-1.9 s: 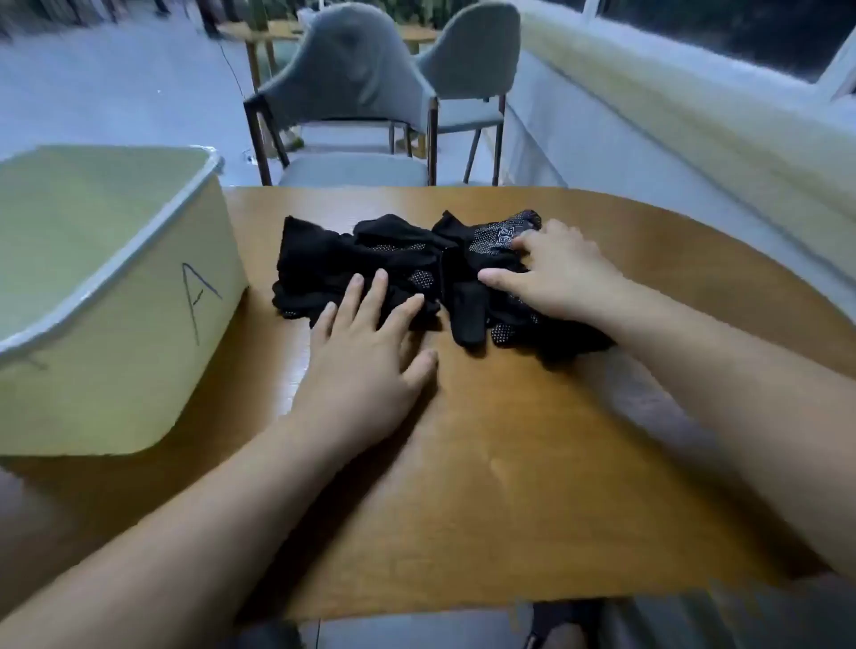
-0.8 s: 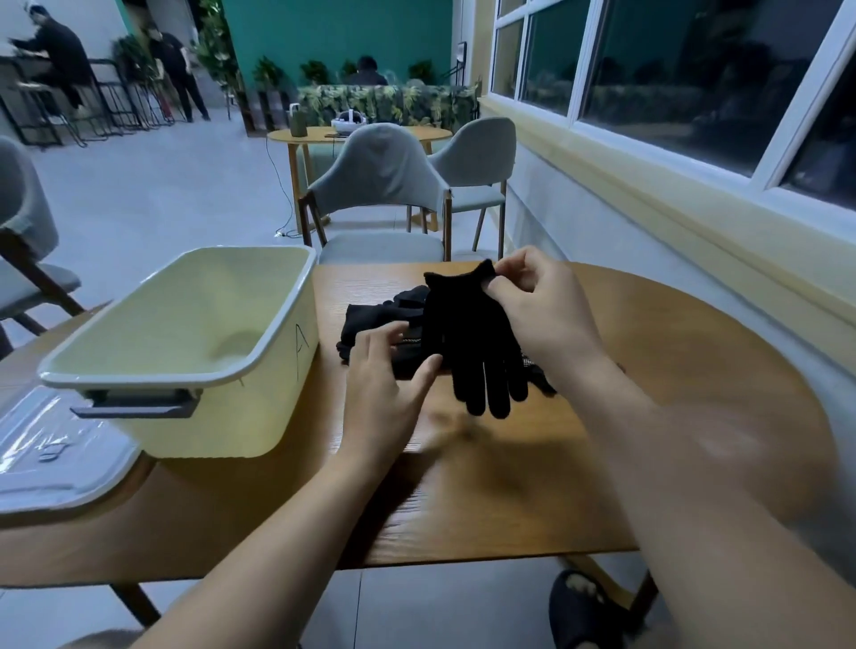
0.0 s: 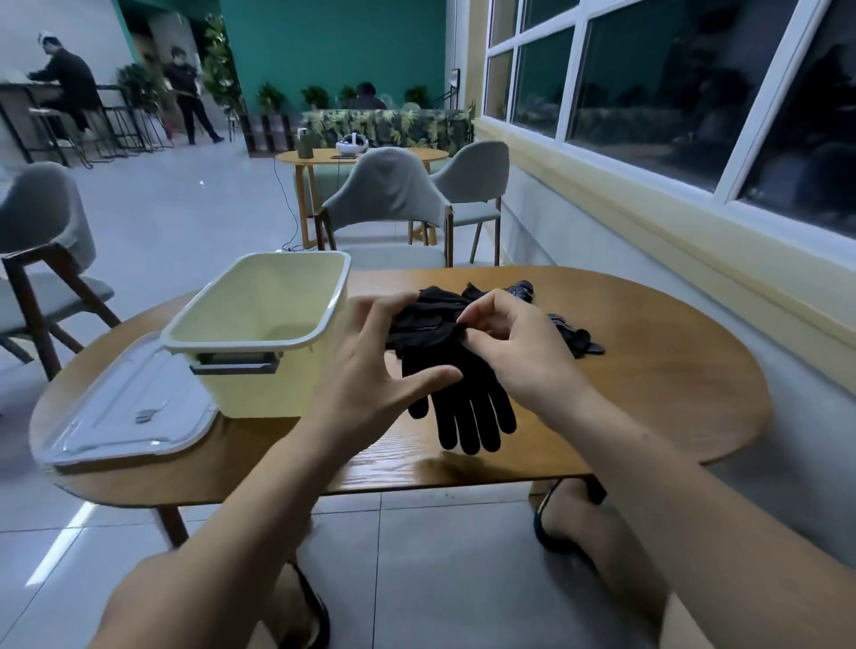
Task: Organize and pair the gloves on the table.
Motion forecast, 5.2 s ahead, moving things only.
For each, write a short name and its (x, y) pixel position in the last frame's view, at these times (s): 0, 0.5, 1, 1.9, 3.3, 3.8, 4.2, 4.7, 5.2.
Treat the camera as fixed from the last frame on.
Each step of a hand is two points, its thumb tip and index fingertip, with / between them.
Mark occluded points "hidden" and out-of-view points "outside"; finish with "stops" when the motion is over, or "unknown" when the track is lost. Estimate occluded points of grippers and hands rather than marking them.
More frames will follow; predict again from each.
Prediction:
black dotted work glove: (455, 377) (492, 404) (550, 430) (611, 534) outside stops
black dotted work glove: (572, 337) (572, 337) (572, 337) (572, 337) (572, 337) (601, 424) (641, 430) (677, 335) (592, 345)
black dotted work glove: hidden hidden hidden hidden (581, 459) (581, 459) (627, 474) (726, 453) (668, 501)
left hand: (450, 370)/(418, 303) (462, 352)/(465, 340) (512, 456)/(523, 443) (598, 595)/(590, 542) (640, 644)/(609, 553) (555, 564)/(550, 558) (549, 559)/(548, 560) (537, 554)/(538, 550) (526, 504)/(507, 466)
right hand: (462, 330)/(462, 323) (526, 366)/(502, 406) (547, 335)/(473, 386) (574, 384)/(532, 428) (641, 462)/(629, 432) (635, 476)/(620, 458) (679, 415)/(678, 421) (736, 306)/(724, 310) (641, 301)/(637, 308)

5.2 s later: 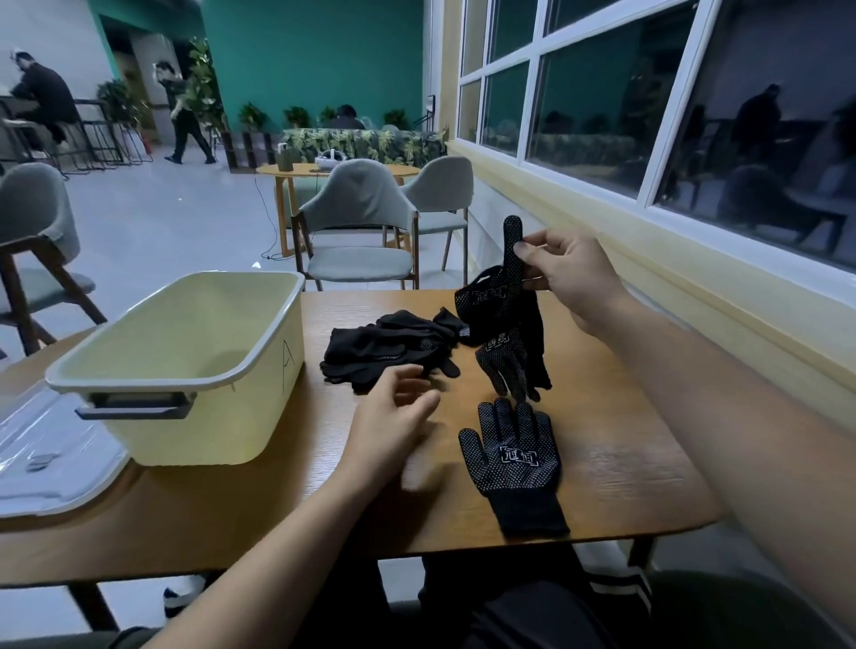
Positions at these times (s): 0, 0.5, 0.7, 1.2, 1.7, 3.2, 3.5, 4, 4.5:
black dotted work glove: (498, 292) (461, 290) (457, 285) (422, 323) (398, 388) (387, 470) stops
black dotted work glove: (512, 359) (480, 360) (486, 381) (486, 381) (486, 381) (486, 381) (480, 386) (461, 376) (373, 361)
left hand: (437, 396)/(426, 372) (453, 313)/(447, 328) (438, 302)/(440, 313) (414, 278)/(417, 288) (381, 392)/(383, 397) (391, 478)/(386, 448) (387, 476)/(386, 452) (372, 459)/(370, 443) (375, 393)/(363, 369)
right hand: (518, 247)/(515, 252) (492, 239)/(487, 244) (506, 245)/(502, 248) (467, 310)/(463, 357) (434, 323)/(359, 365) (472, 348)/(465, 343) (479, 370)/(487, 358) (476, 352)/(474, 346) (431, 325)/(423, 316)

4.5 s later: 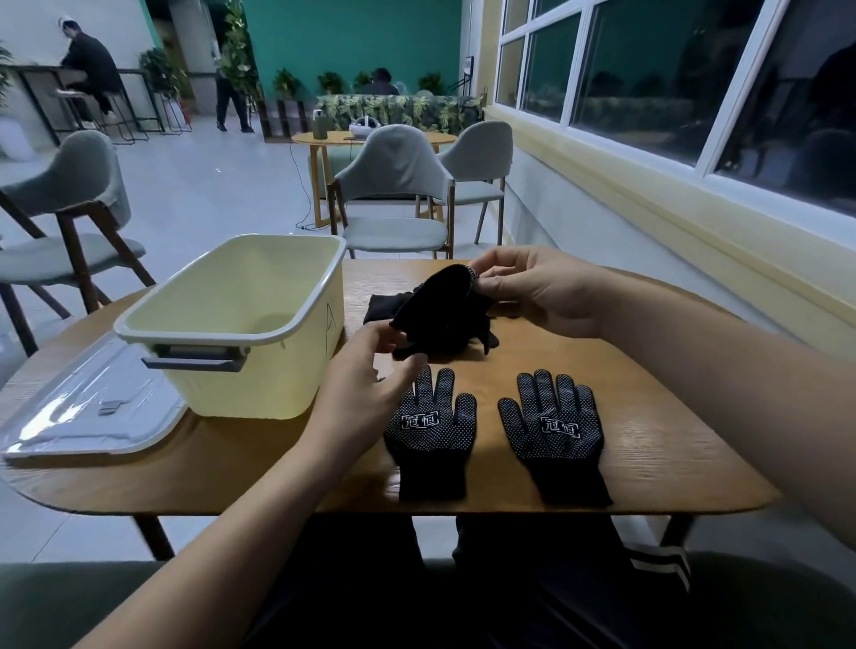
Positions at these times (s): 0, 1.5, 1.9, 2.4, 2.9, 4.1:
black dotted work glove: (444, 312) (477, 326) (604, 364) (602, 403) (595, 420) (547, 420)
left hand: (420, 357)/(408, 333) (456, 284)/(463, 286) (539, 362)/(544, 351) (567, 459)/(569, 452) (565, 487)/(567, 479) (450, 426)/(452, 405)
right hand: (480, 290)/(471, 281) (492, 298)/(428, 391) (566, 300)/(476, 335) (583, 316)/(516, 367) (578, 324)/(528, 359) (495, 363)/(491, 338)

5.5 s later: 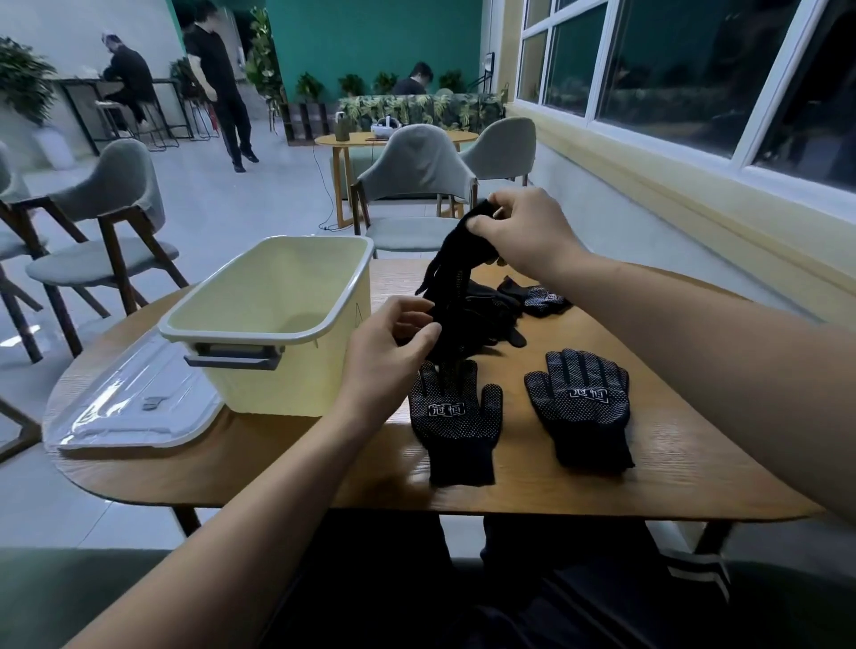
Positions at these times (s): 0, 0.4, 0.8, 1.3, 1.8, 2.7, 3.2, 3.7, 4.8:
black dotted work glove: (455, 274) (441, 282) (442, 323) (440, 322) (471, 357) (456, 413) stops
black dotted work glove: hidden hidden hidden hidden hidden hidden (457, 318) (449, 321) (454, 299)
left hand: (434, 327)/(432, 311) (426, 264)/(427, 264) (460, 280)/(451, 263) (450, 275)/(457, 271) (464, 399)/(467, 387) (466, 461)/(469, 450) (415, 397)/(422, 397) (401, 391)/(410, 397) (428, 365)/(396, 325)
right hand: (476, 222)/(481, 230) (455, 226)/(456, 213) (447, 224)/(442, 227) (494, 273)/(434, 360) (512, 288)/(436, 324) (461, 299)/(435, 332) (500, 294)/(490, 292) (464, 324)/(456, 304) (476, 247)/(474, 248)

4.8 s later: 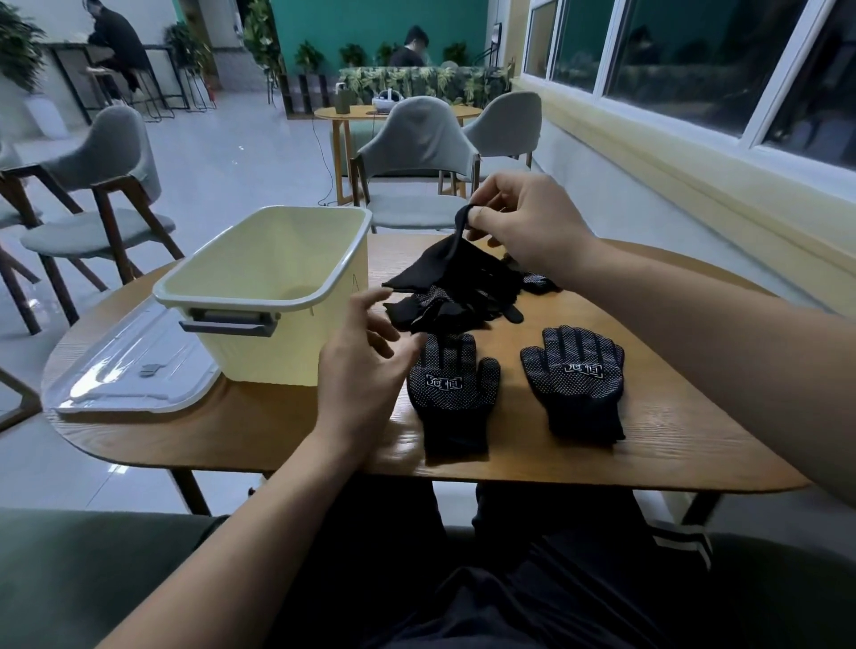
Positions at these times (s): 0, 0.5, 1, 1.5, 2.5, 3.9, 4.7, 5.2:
black dotted work glove: (452, 270) (465, 305) (443, 303) (520, 297) (586, 368) (577, 375) stops
black dotted work glove: hidden hidden hidden hidden (458, 301) (470, 300) (480, 277) (506, 326)
left hand: (424, 336)/(393, 295) (389, 292)/(413, 282) (435, 273)/(444, 243) (524, 265)/(540, 231) (586, 423)/(591, 415) (489, 300)/(484, 287) (499, 229)/(494, 225) (508, 287)/(505, 272)
right hand: (476, 217)/(474, 219) (491, 258)/(489, 257) (490, 360)/(487, 357) (551, 270)/(471, 336) (636, 270)/(559, 306) (572, 341)/(582, 321) (580, 333)/(586, 326) (582, 333)/(586, 328)

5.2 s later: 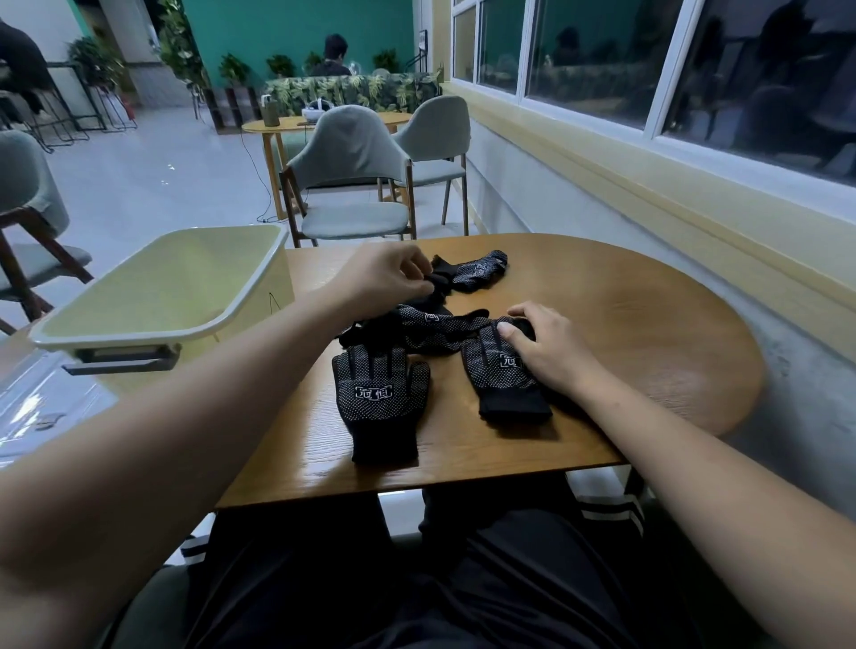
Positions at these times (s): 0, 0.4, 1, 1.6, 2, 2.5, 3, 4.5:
black dotted work glove: (431, 328) (431, 328) (428, 326) (409, 282) (363, 245) (374, 343) (382, 382) (387, 388)
left hand: (427, 290)/(425, 275) (389, 334)/(396, 326) (369, 324)/(391, 318) (385, 225)/(399, 209) (352, 179)/(366, 154) (383, 305)/(406, 284) (395, 409)/(418, 381) (365, 363)/(346, 357)
right hand: (504, 326)/(510, 321) (504, 327)/(509, 322) (503, 328)/(509, 321) (504, 325)/(509, 324) (504, 325)/(508, 324) (504, 322)/(507, 325) (504, 324)/(506, 324) (365, 323)/(369, 311)

